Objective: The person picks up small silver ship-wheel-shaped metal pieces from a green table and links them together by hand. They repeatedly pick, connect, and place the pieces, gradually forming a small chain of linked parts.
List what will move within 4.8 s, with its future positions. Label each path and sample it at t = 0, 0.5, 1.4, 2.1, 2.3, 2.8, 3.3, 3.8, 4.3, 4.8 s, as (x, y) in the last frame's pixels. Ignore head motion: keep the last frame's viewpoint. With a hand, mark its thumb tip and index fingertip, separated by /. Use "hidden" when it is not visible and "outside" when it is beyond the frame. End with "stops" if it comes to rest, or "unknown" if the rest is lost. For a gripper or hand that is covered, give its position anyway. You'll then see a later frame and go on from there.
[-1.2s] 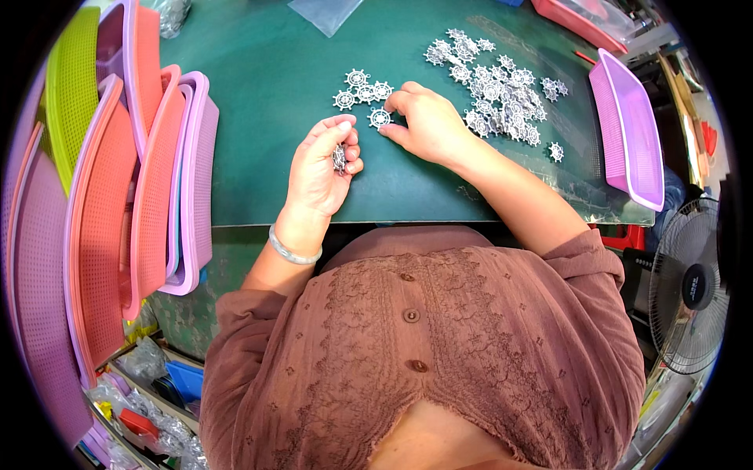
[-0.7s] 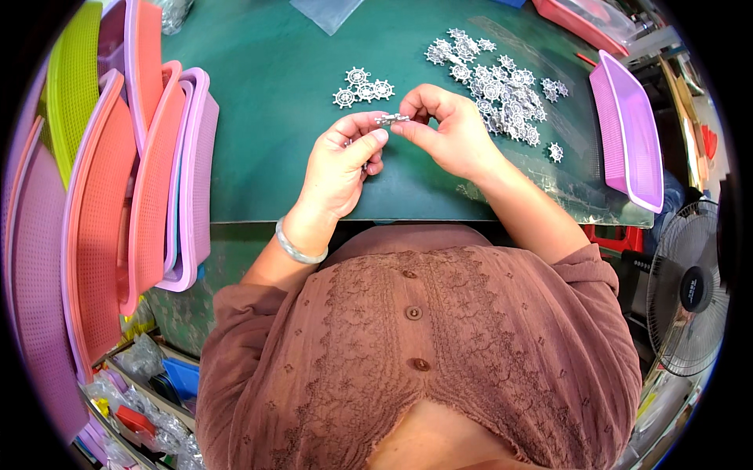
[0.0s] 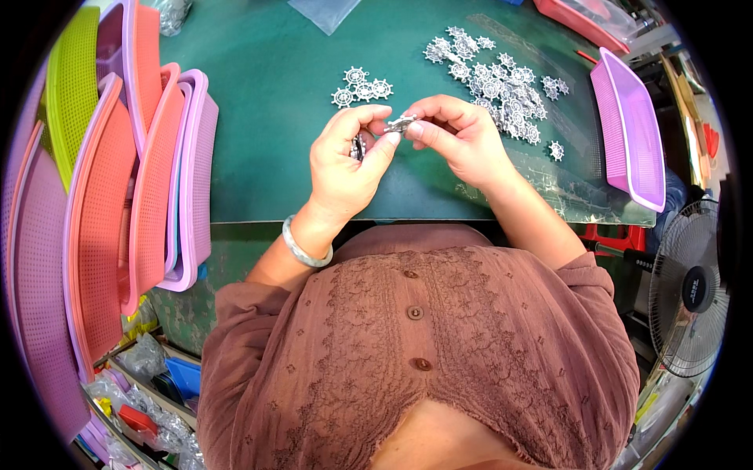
bunch of silver ship-wheel pieces: (358, 148) (358, 146) (350, 151) (370, 160) (367, 159) (378, 163) (377, 163) (367, 162) (361, 163) (370, 159)
silver ship-wheel piece: (381, 88) (381, 88) (380, 87) (397, 121) (386, 120) (389, 113) (387, 116) (375, 146) hidden hidden
silver ship-wheel piece: (364, 92) (364, 92) (364, 92) (364, 92) (364, 92) (364, 92) (364, 92) (364, 92) (373, 90) (391, 113)
left hand: (391, 136)/(387, 116) (392, 135)/(392, 111) (345, 122)/(358, 115) (376, 122)/(384, 118) (364, 119)/(375, 115) (382, 126)/(392, 124) (377, 126)/(390, 129) (356, 122)/(372, 129) (365, 138)/(367, 124) (385, 129)/(380, 116)
right hand: (413, 128)/(405, 119) (418, 136)/(408, 114) (388, 95)/(383, 74) (405, 128)/(402, 103) (401, 133)/(401, 111) (398, 129)/(399, 112) (399, 135)/(390, 103) (391, 102)/(383, 88) (375, 100)/(383, 87) (400, 119)/(400, 111)

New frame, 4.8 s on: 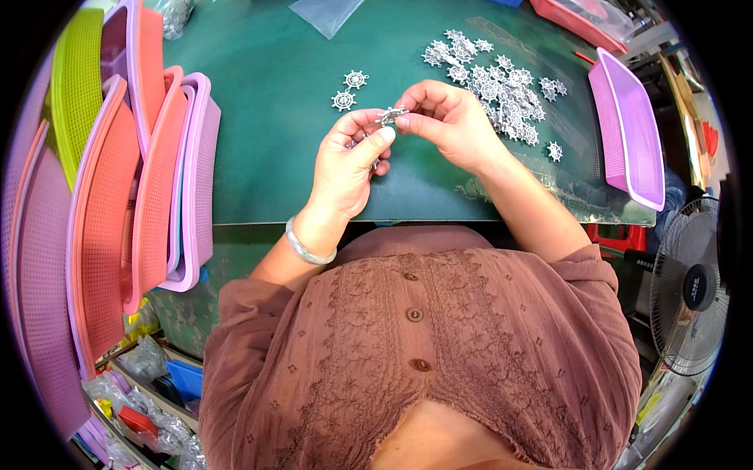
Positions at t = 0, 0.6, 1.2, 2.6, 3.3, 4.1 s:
bunch of silver ship-wheel pieces: (371, 161) (359, 143) (360, 147) (367, 151) (365, 149) (374, 154)
silver ship-wheel piece: (392, 115) (396, 122) (403, 125) (408, 130) (420, 132) (418, 148)
left hand: (386, 131)/(381, 119) (390, 134)/(385, 121) (393, 135)/(388, 129) (395, 139)/(391, 134) (402, 146)/(396, 125) (408, 150)/(408, 144)
right hand: (400, 121)/(401, 113) (409, 127)/(402, 117) (408, 128)/(401, 119) (425, 125)/(410, 123) (436, 123)/(428, 124) (431, 157)/(421, 144)

